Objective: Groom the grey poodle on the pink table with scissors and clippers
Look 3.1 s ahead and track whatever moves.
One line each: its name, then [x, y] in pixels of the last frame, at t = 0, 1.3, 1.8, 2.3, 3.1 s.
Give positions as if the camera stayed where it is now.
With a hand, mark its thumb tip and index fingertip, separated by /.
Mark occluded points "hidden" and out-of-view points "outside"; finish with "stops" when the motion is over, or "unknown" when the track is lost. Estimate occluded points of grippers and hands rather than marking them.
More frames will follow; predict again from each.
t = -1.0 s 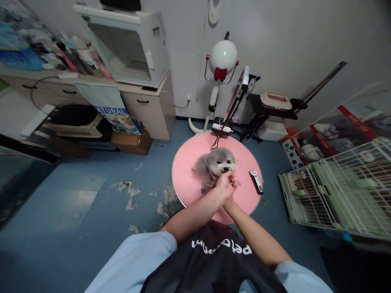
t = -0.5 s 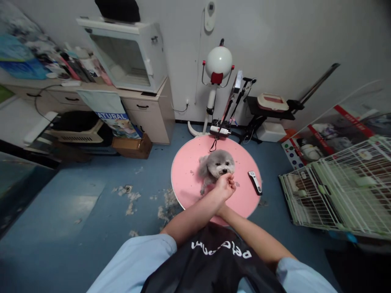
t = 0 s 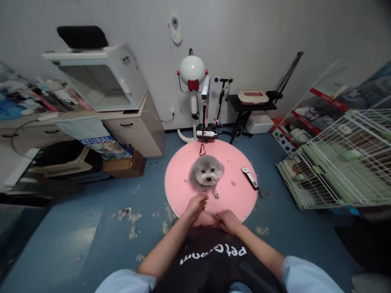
purple grooming comb: hidden [243, 190] [200, 197] [231, 189] [208, 171]
silver grooming scissors: hidden [244, 197] [208, 218] [231, 204] [224, 189]
grey poodle: [206, 173] [206, 167] [205, 170] [200, 165] [198, 171]
left hand: [207, 194]/[208, 195] [208, 174]/[210, 174] [214, 176]/[214, 176] [205, 170]/[205, 171] [205, 178]/[204, 177]

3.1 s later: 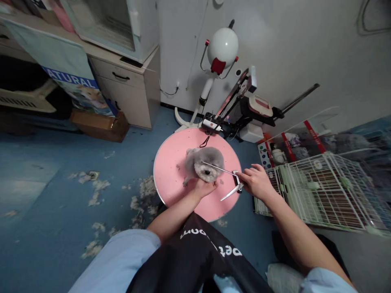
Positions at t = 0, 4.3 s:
grey poodle: [205, 164] [194, 176]

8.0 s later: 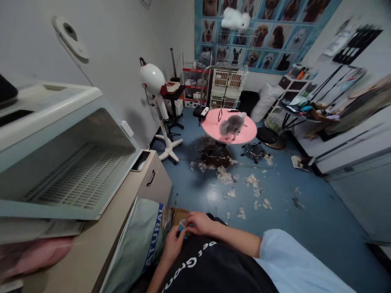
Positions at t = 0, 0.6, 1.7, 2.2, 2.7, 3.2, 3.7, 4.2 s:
cotton swab: hidden hidden [220, 201] [274, 170] [280, 140] [256, 111] [253, 111] [252, 112]
grey poodle: [232, 126] [232, 126] [232, 126] [232, 126] [234, 136] [234, 133] stops
left hand: [185, 228]/[185, 232] [183, 236]/[183, 239] unknown
right hand: [188, 229]/[185, 228] [187, 236]/[184, 235] [217, 197]/[218, 195] [275, 166]/[271, 169] [281, 136]/[277, 142] [255, 110]/[256, 112] [253, 109]/[253, 111] [251, 111]/[252, 112]

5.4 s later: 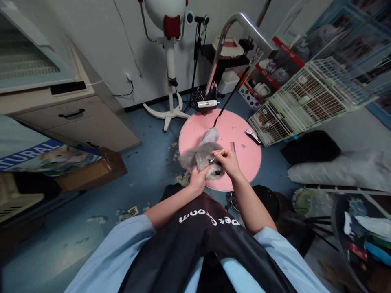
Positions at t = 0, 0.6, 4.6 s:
purple grooming comb: [233, 148] [233, 148] [212, 169]
left hand: [212, 166]/[208, 162] [212, 166]/[209, 162] [200, 157]/[202, 155]
right hand: [214, 153]/[219, 159] [214, 152]/[221, 159] [224, 167]/[218, 170]

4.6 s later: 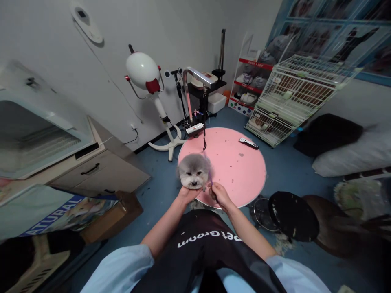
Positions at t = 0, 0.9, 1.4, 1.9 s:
purple grooming comb: [212, 188] [229, 170] [226, 175] [177, 191]
left hand: [193, 178]/[194, 177] [195, 176]/[198, 175] [204, 173]/[206, 173] [197, 174]/[200, 174]
right hand: [213, 183]/[210, 187] [220, 187]/[220, 191] [224, 191]/[223, 189] [190, 206]/[193, 209]

